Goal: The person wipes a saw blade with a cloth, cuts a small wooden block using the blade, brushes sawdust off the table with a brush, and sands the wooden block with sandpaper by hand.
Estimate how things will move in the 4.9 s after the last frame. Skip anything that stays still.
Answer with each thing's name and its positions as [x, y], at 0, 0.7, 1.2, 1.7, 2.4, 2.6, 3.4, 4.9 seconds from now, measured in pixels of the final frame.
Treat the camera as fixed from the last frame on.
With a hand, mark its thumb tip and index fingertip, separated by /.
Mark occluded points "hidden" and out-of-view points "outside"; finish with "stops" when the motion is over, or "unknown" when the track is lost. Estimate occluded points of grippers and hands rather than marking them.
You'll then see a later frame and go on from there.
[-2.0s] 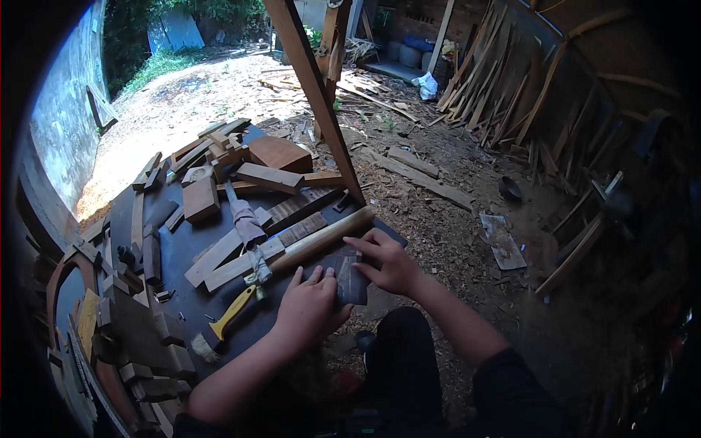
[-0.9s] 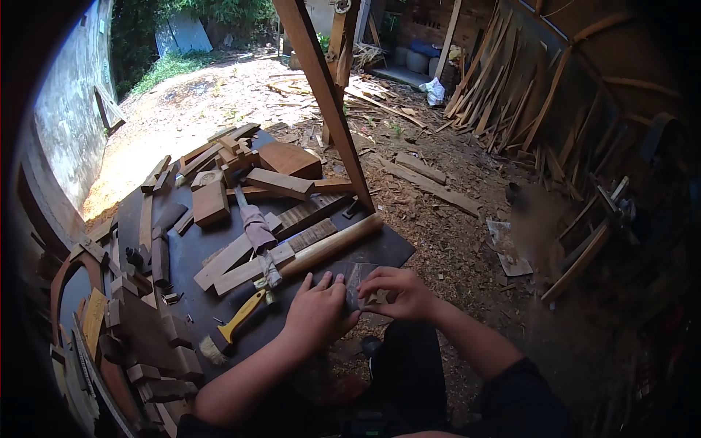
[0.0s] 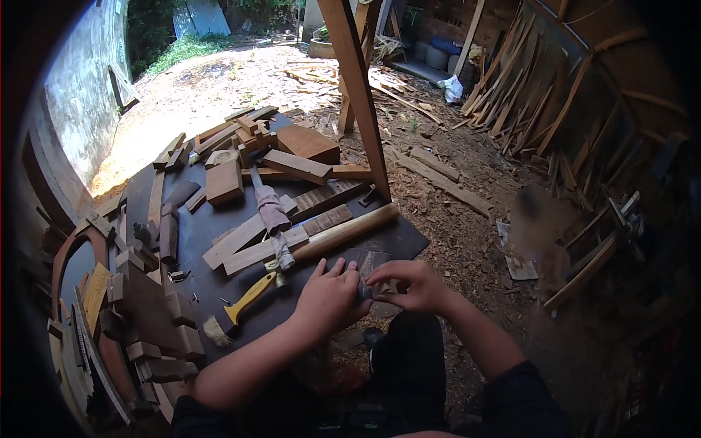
small wooden block: [378, 289] hidden hidden [381, 255] [381, 257] [378, 286] [384, 257] [386, 271]
right hand: [381, 299]/[371, 281] [378, 299]/[371, 290] [376, 305]/[370, 286] [377, 270]/[380, 258] [382, 267]/[378, 243] [381, 286]/[369, 268] [385, 269]/[376, 251] [379, 278]/[369, 264]

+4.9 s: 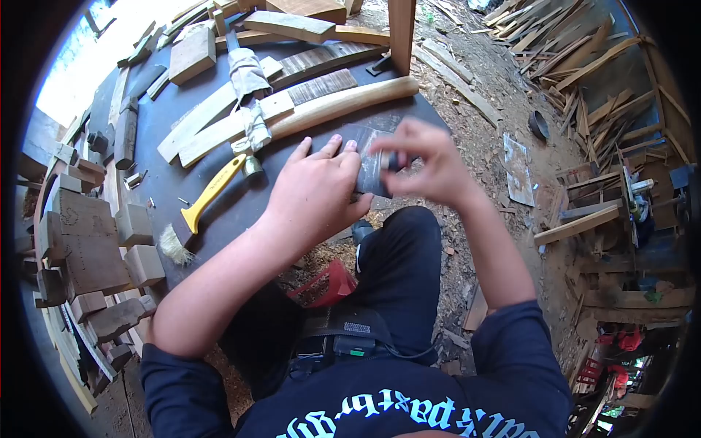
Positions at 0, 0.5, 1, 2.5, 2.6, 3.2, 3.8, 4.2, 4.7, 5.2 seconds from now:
small wooden block: [399, 160] [399, 127] [396, 168] hidden [402, 144] [395, 136] [397, 135] [404, 166] [411, 206] [416, 245]
right hand: [388, 168]/[376, 147] [397, 142]/[389, 116] [392, 177]/[382, 152] [401, 176]/[395, 165] [398, 169]/[395, 159] [396, 165]/[394, 155] [395, 168]/[395, 157] [388, 183]/[387, 172] [397, 161]/[398, 152] [409, 257]/[410, 247]

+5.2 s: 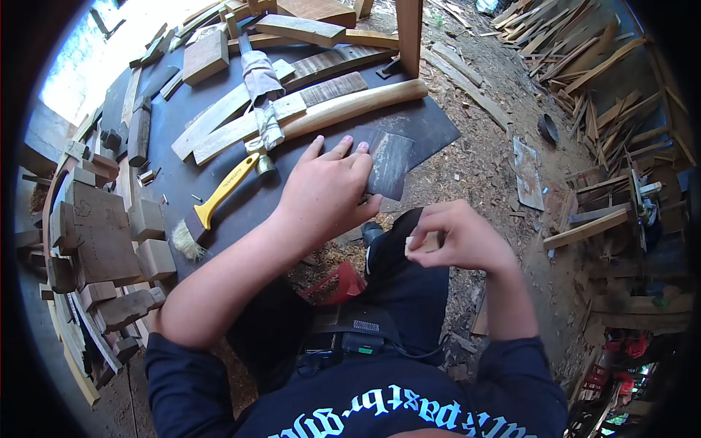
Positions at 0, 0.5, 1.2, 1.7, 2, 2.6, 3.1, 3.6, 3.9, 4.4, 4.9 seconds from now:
small wooden block: [425, 244] hidden hidden hidden [358, 255] [421, 203] [372, 191] [352, 205] [355, 244] [364, 184] [335, 171]
dark sandpaper sheet: [389, 164] [390, 171] [390, 171] [390, 171] [390, 171] [384, 173] [359, 174] [348, 185] [357, 186] [348, 193] [340, 143]
left hand: [372, 198]/[363, 152] [393, 227]/[433, 193] unknown
right hand: [418, 256]/[419, 246] [385, 262]/[383, 256] [378, 264]/[378, 261] [378, 258]/[377, 254] [368, 258]/[363, 247] [425, 203]/[422, 192] [363, 201]/[370, 177] [341, 208]/[358, 189] [340, 262]/[354, 238] [363, 196]/[365, 167] [326, 189]/[339, 159]

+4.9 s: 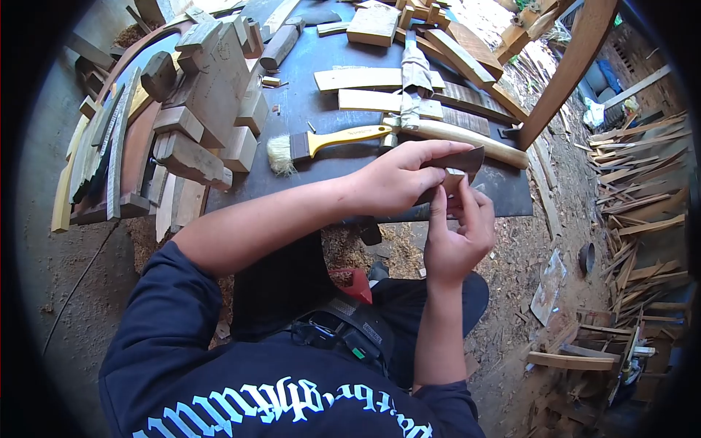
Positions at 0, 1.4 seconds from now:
small wooden block: [452, 181] [490, 169]
dark sandpaper sheet: [460, 164] [424, 149]
right hand: [436, 190]/[461, 174] [486, 169]/[497, 168]

